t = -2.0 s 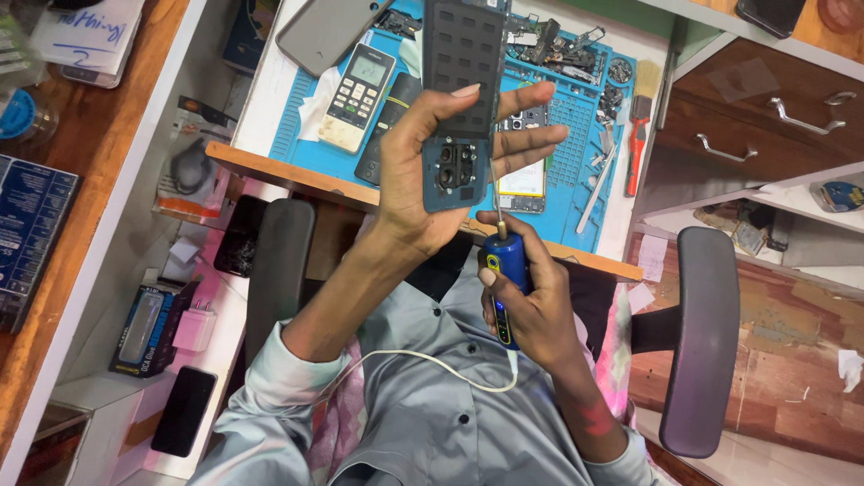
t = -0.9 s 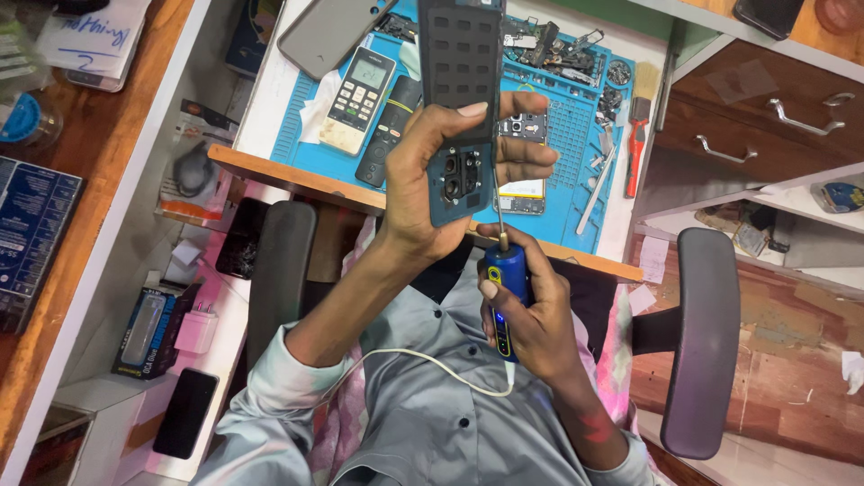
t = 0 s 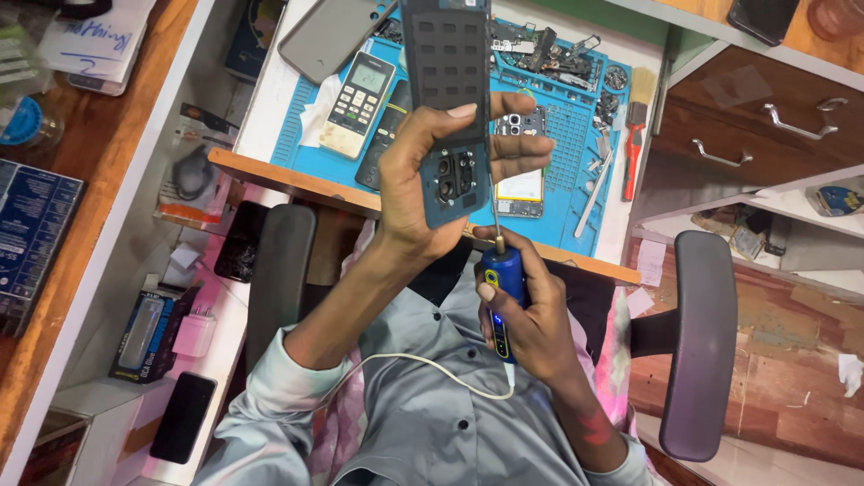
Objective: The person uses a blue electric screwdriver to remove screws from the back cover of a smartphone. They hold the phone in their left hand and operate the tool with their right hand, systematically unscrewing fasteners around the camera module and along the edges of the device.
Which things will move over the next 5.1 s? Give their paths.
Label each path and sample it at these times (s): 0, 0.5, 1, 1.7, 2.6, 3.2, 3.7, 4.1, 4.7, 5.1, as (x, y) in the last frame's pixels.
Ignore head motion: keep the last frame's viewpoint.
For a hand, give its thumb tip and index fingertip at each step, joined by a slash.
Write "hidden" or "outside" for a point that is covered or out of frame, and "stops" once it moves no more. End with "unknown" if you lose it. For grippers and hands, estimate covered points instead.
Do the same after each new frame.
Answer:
dark teal phone back cover: (450, 108) (467, 108) (468, 110) (471, 111) (473, 114) (480, 116) (481, 118) (478, 121) stops
blue electric screwdriver with white cable: (504, 292) (515, 290) (509, 289) (509, 288) (514, 288) (515, 285) (515, 278) stops
left hand: (452, 109)/(509, 94) (472, 119)/(525, 107) (473, 123)/(528, 109) (476, 116)/(525, 113) (479, 117)/(543, 125) (488, 125)/(535, 112) (489, 126)/(520, 108) (494, 127)/(526, 82) (494, 121)/(530, 94) (489, 121)/(528, 114)
right hand: (480, 286)/(482, 237) (487, 282)/(493, 229) (484, 277)/(490, 227) (484, 275)/(492, 228) (489, 275)/(498, 226) (491, 273)/(500, 224) (490, 265)/(505, 219) stops

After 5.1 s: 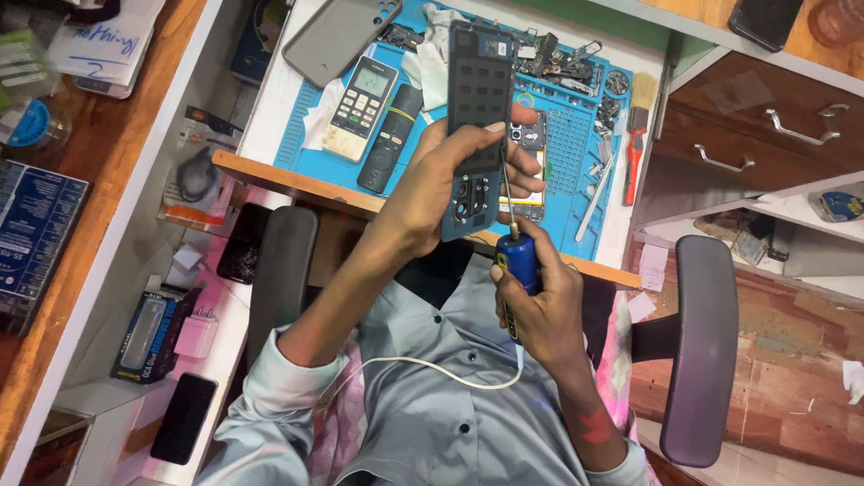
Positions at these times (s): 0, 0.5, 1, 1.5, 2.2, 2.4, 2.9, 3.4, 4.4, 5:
dark teal phone back cover: (477, 128) (468, 129) (458, 126) (445, 119) (450, 120) (453, 122) (442, 116) (450, 122) (471, 129) (472, 127)
left hand: (490, 124)/(529, 118) (480, 119)/(516, 123) (468, 112)/(506, 120) (454, 99)/(493, 111) (463, 104)/(498, 116) (465, 104)/(500, 116) (451, 96)/(490, 107) (459, 103)/(498, 114) (481, 116)/(518, 138) (487, 116)/(521, 136)
right hand: (492, 266)/(509, 220) (490, 271)/(504, 219) (496, 274)/(504, 219) (486, 283)/(490, 230) (485, 281)/(487, 231) (488, 280)/(490, 230) (482, 285)/(483, 234) (486, 278)/(490, 229) (487, 268)/(505, 219) (492, 269)/(507, 219)

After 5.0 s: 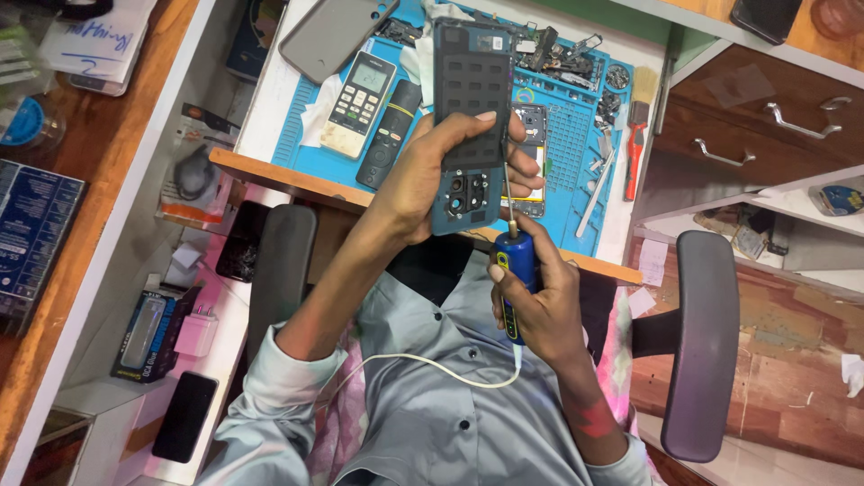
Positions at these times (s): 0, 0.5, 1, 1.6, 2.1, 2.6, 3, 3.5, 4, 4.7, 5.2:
dark teal phone back cover: (471, 124) (479, 133) (479, 134) (490, 124) (486, 133) (486, 133) (503, 143) (490, 141) (487, 139) (494, 136) (502, 133)
blue electric screwdriver with white cable: (516, 274) (521, 271) (525, 270) (532, 265) (530, 263) (532, 263) (538, 255) (531, 263) (533, 265) (532, 258) (538, 252)
left hand: (485, 113)/(520, 132) (491, 128)/(523, 138) (511, 150)/(528, 138) (517, 151)/(531, 138) (520, 155)/(534, 141) (518, 156)/(531, 143) (529, 165)/(543, 147) (525, 159)/(535, 152) (523, 154)/(534, 148) (519, 160)/(531, 147) (534, 158)/(540, 147)
right hand: (491, 267)/(506, 217) (497, 261)/(514, 212) (500, 263)/(518, 213) (507, 262)/(522, 208) (506, 257)/(523, 204) (508, 259)/(523, 206) (515, 250)/(538, 194) (508, 256)/(523, 207) (512, 259)/(522, 211) (510, 253)/(532, 197) (516, 247)/(540, 192)

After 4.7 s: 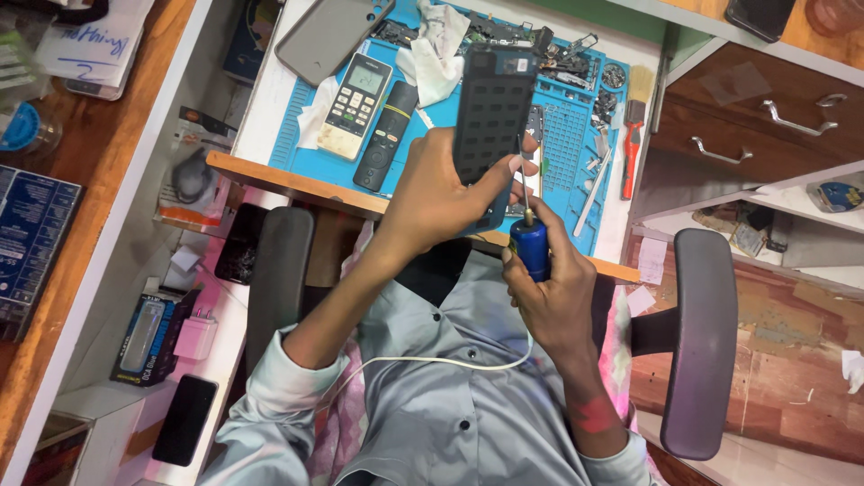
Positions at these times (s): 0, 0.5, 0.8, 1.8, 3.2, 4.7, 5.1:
dark teal phone back cover: (491, 135) (499, 131) (509, 137) (521, 136) (521, 139) (486, 187) (458, 192)
blue electric screwdriver with white cable: (531, 257) (536, 250) (542, 250) (549, 247) (549, 246) (538, 250) (519, 272)
left hand: (516, 158)/(529, 146) (531, 157)/(537, 145) (532, 165)/(536, 152) (533, 158)/(562, 123) (532, 155)/(556, 124) (501, 166)/(536, 114) (488, 148)/(523, 109)
right hand: (508, 252)/(529, 196) (514, 246)/(538, 191) (516, 245)/(543, 193) (525, 242)/(548, 186) (522, 238)/(551, 189) (509, 241)/(528, 190) (494, 272)/(500, 219)

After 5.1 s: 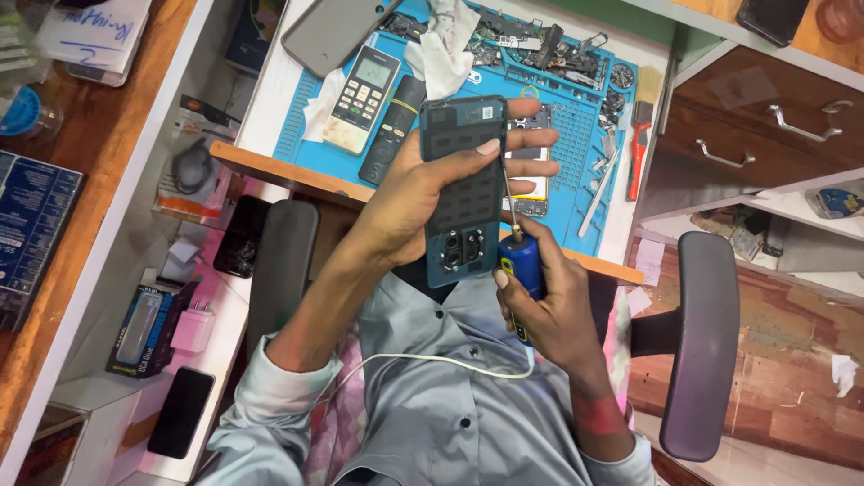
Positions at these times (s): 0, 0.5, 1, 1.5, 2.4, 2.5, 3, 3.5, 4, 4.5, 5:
dark teal phone back cover: (463, 190) (464, 191) (465, 190) (476, 158) (470, 190) (472, 193) (475, 194) (480, 193) (475, 187) (486, 184) (480, 191)
blue electric screwdriver with white cable: (521, 271) (520, 271) (519, 268) (520, 265) (525, 261) (526, 259) (527, 256) (538, 255) (524, 254) stops
left hand: (494, 146)/(530, 106) (495, 146)/(525, 118) (496, 147)/(520, 124) (490, 151)/(518, 119) (500, 144)/(527, 123) (503, 148)/(529, 127) (508, 152)/(536, 128) (508, 158)/(532, 124) (506, 153)/(524, 126) (517, 159)/(535, 130) (509, 157)/(523, 126)
right hand: (496, 271)/(503, 218) (496, 271)/(508, 219) (494, 267)/(508, 216) (497, 262)/(516, 209) (500, 264)/(516, 209) (501, 261)/(517, 205) (504, 256)/(524, 202) (513, 253)/(531, 201) (503, 258)/(517, 199) (502, 243)/(535, 187) (500, 248)/(527, 193)

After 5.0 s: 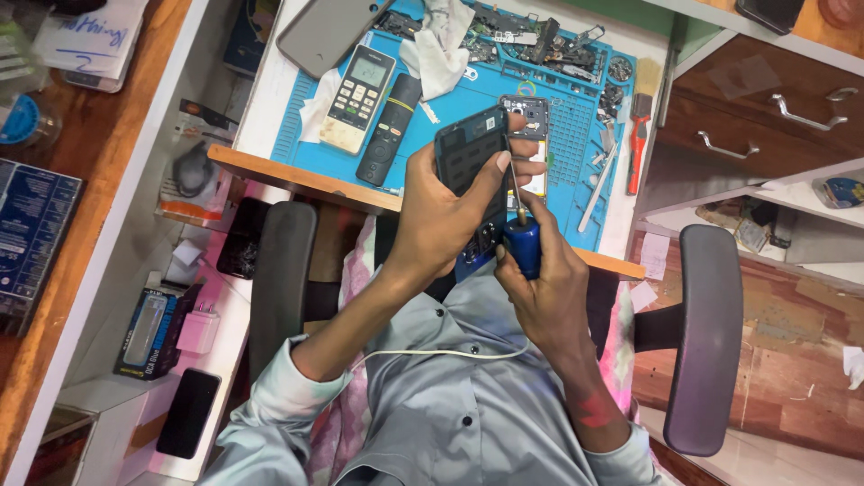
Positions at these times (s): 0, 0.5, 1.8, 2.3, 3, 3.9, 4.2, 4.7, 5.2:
dark teal phone back cover: (477, 189) (480, 202) (478, 202) (476, 202) (476, 202) (480, 205) (482, 208) (479, 206) (468, 205)
blue electric screwdriver with white cable: (524, 248) (542, 239) (529, 252) (526, 250) (528, 252) (539, 247) (545, 249) (565, 252) (548, 258)
left hand: (505, 154)/(519, 123) (513, 165)/(529, 139) (505, 156)/(526, 139) (506, 158)/(525, 143) (505, 156)/(525, 140) (511, 162)/(533, 148) (512, 163)/(536, 149) (513, 166)/(534, 146) (514, 178)/(521, 170)
right hand: (499, 246)/(525, 190) (516, 235)/(548, 181) (507, 253)/(520, 202) (503, 254)/(521, 202) (504, 254)/(522, 204) (516, 249)/(533, 201) (520, 249)/(539, 199) (537, 249)/(559, 199) (521, 260)/(539, 207)

